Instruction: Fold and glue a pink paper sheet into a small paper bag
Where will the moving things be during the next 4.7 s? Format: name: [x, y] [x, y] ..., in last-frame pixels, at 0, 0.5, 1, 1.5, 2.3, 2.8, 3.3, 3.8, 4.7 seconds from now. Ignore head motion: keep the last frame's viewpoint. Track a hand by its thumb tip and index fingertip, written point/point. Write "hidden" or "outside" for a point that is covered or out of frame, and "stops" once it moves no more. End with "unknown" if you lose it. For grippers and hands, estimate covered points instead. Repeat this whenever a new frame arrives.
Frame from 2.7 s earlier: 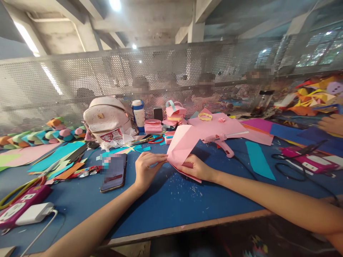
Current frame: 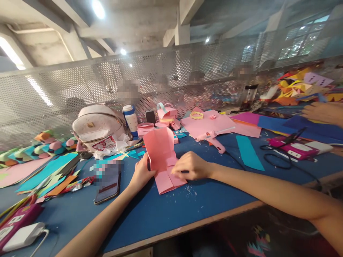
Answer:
left hand: [156, 168]/[155, 157] [157, 168]/[154, 154] [157, 168]/[155, 154] [156, 169]/[155, 155] [157, 161]/[153, 157] [152, 158]/[153, 157] [152, 158]/[152, 158] [154, 159]/[149, 156] [175, 184]/[180, 180]

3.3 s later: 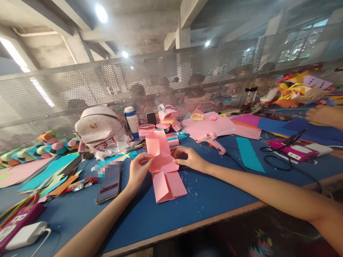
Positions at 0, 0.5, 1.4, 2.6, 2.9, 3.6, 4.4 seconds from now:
folded pink paper sheet: [164, 166] [165, 166] [164, 161] [159, 161] [161, 160] [163, 158] [166, 161]
left hand: [153, 159]/[153, 158] [155, 160]/[150, 157] [175, 184]/[180, 181] [170, 170]/[171, 171] [169, 172]/[173, 167] [164, 158]/[162, 168] [160, 166]/[162, 167]
right hand: [173, 161]/[176, 159] [173, 160]/[175, 155] [177, 173]/[178, 162] [172, 163]/[174, 157] [174, 158]/[175, 154] [175, 156]/[172, 154] [174, 160]/[171, 160]

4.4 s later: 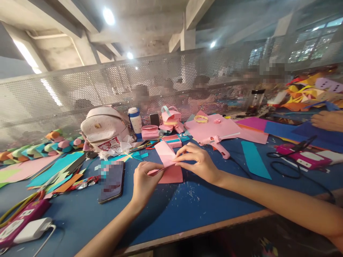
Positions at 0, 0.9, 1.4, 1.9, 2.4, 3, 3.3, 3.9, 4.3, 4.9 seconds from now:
folded pink paper sheet: [168, 163] [172, 163] [174, 161] stops
pink hot glue gun: [215, 144] [215, 144] [215, 141] [215, 163] [212, 165] [214, 165] [214, 165] [212, 164] [212, 162] [217, 163]
left hand: [162, 169]/[164, 170] [164, 171]/[165, 173] [165, 172]/[168, 178] [167, 173]/[170, 178] [168, 171]/[171, 177] [167, 172]/[171, 177] [167, 172]/[171, 178] [166, 172]/[170, 177] stops
right hand: [177, 164]/[173, 163] [225, 152]/[227, 145] [215, 147]/[213, 144] [212, 175]/[204, 168] [209, 177]/[202, 165] [212, 177]/[206, 172] [212, 177]/[204, 171] [211, 176]/[205, 172] [211, 174]/[207, 173] [215, 174]/[210, 173]

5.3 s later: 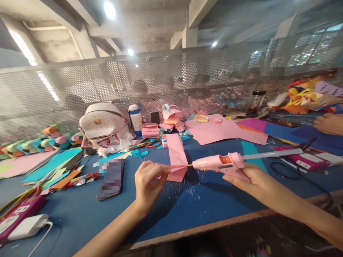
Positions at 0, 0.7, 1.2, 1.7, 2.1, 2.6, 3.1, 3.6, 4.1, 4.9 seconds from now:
pink hot glue gun: [228, 163] [225, 141] [217, 143] [219, 146] stops
left hand: [167, 169]/[170, 175] [165, 167]/[168, 172] [163, 167]/[167, 171] [164, 166]/[167, 172] [163, 167]/[167, 170] [165, 168]/[173, 167] [165, 168]/[173, 168] stops
right hand: [222, 176]/[212, 168] [222, 148]/[219, 150] [214, 149]/[215, 151] [222, 168]/[221, 167] [183, 169]/[188, 161] [183, 166]/[187, 162] [189, 171]/[191, 164] [226, 157]/[230, 155] [227, 160]/[234, 159] [184, 167]/[182, 164]

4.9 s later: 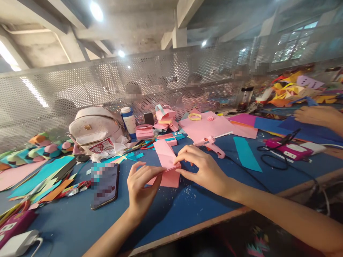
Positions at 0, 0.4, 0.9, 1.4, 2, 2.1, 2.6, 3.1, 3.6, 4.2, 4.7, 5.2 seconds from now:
left hand: [160, 171]/[166, 171] [160, 171]/[168, 171] [160, 172]/[167, 172] [160, 172]/[164, 174] [159, 172]/[160, 174] [159, 171]/[160, 174] [160, 172]/[160, 174] [162, 172]/[163, 176] [158, 171]/[160, 174] stops
right hand: [177, 168]/[175, 165] [174, 168]/[170, 168] [173, 168]/[171, 169] [170, 170]/[168, 170] [169, 170]/[170, 171] [169, 171]/[170, 171] [169, 168]/[167, 170] [170, 170]/[169, 176] [179, 164]/[174, 163] [179, 164]/[174, 165] [182, 165]/[176, 162] [184, 163]/[178, 161]

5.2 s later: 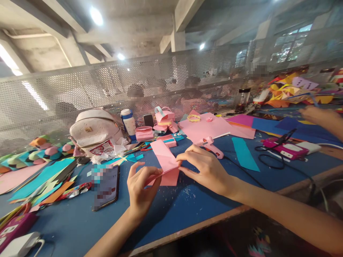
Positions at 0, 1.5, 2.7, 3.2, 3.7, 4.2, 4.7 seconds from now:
folded pink paper sheet: [167, 163] [162, 165] [151, 175] [152, 174] [142, 174] [146, 147] [152, 150]
left hand: [158, 171]/[160, 173] [146, 168]/[148, 171] [137, 156]/[130, 140] [142, 150]/[141, 136] [132, 141]/[127, 127] [167, 194]/[178, 185] [151, 166]/[155, 161]
right hand: [183, 164]/[177, 161] [182, 158]/[175, 147] [157, 162]/[162, 166] [153, 156]/[149, 153] [159, 153]/[159, 151] [161, 153]/[159, 155] [159, 163]/[160, 166]

